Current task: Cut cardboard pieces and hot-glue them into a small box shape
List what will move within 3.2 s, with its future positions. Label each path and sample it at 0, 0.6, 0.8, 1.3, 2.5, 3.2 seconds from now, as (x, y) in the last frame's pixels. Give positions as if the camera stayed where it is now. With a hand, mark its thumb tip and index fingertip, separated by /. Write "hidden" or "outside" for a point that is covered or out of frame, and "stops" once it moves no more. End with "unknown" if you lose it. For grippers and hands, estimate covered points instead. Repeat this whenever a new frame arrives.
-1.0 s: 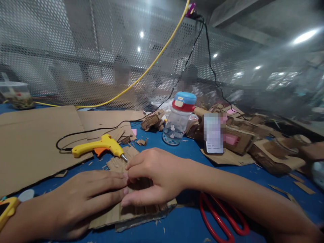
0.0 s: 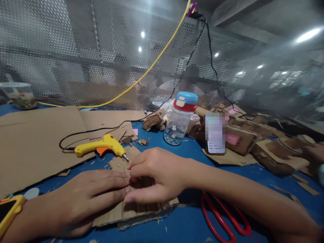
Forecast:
left hand: (102, 202)/(125, 196) (99, 201)/(131, 195) (95, 203)/(126, 196) stops
right hand: (122, 206)/(136, 190) (122, 206)/(135, 191) (122, 204)/(135, 190) (123, 203)/(134, 191) (124, 200)/(135, 190) (125, 199)/(135, 189)

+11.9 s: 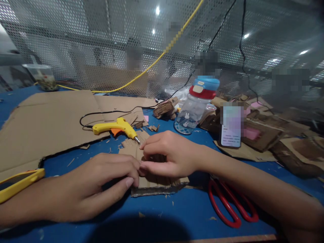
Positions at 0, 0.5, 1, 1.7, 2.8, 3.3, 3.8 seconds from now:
small folded cardboard box: (153, 180) (153, 179) (153, 179) (152, 179) (146, 173) stops

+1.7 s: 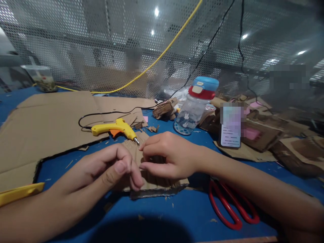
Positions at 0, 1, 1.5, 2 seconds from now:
small folded cardboard box: (152, 181) (146, 175) stops
left hand: (131, 159)/(135, 180) (123, 122)/(119, 129) (124, 129)/(122, 134) unknown

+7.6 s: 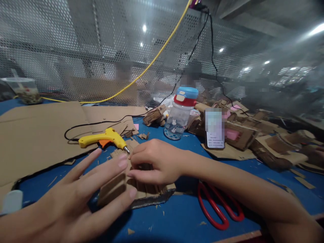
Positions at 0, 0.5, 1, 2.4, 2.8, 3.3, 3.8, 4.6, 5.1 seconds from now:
small folded cardboard box: (137, 186) (138, 187) (140, 185) (129, 179) (128, 162) (104, 192) (134, 191) (136, 229) (160, 187)
right hand: (128, 176)/(140, 176) (127, 177)/(143, 177) (129, 175)/(141, 175) (125, 185)/(125, 194) (185, 151)/(187, 165) (114, 227)/(146, 153) (137, 236)/(148, 179) outside/(154, 234) (177, 221)/(194, 218)

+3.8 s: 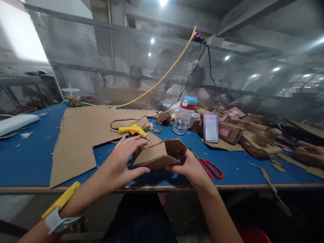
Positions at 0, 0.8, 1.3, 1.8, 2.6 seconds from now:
small folded cardboard box: (158, 155) (162, 166) (172, 155) (174, 148) (166, 159)
yellow hot glue gun: (133, 129) (133, 129) (136, 128) (136, 114) (136, 112)
left hand: (147, 168)/(148, 146) (154, 174)/(158, 151) (136, 135)/(131, 133) (136, 125)/(135, 122) (139, 126)/(137, 122)
right hand: (164, 168)/(166, 147) (174, 171)/(173, 157) (182, 166)/(190, 158) (182, 160)/(187, 152) (170, 121)/(170, 121)

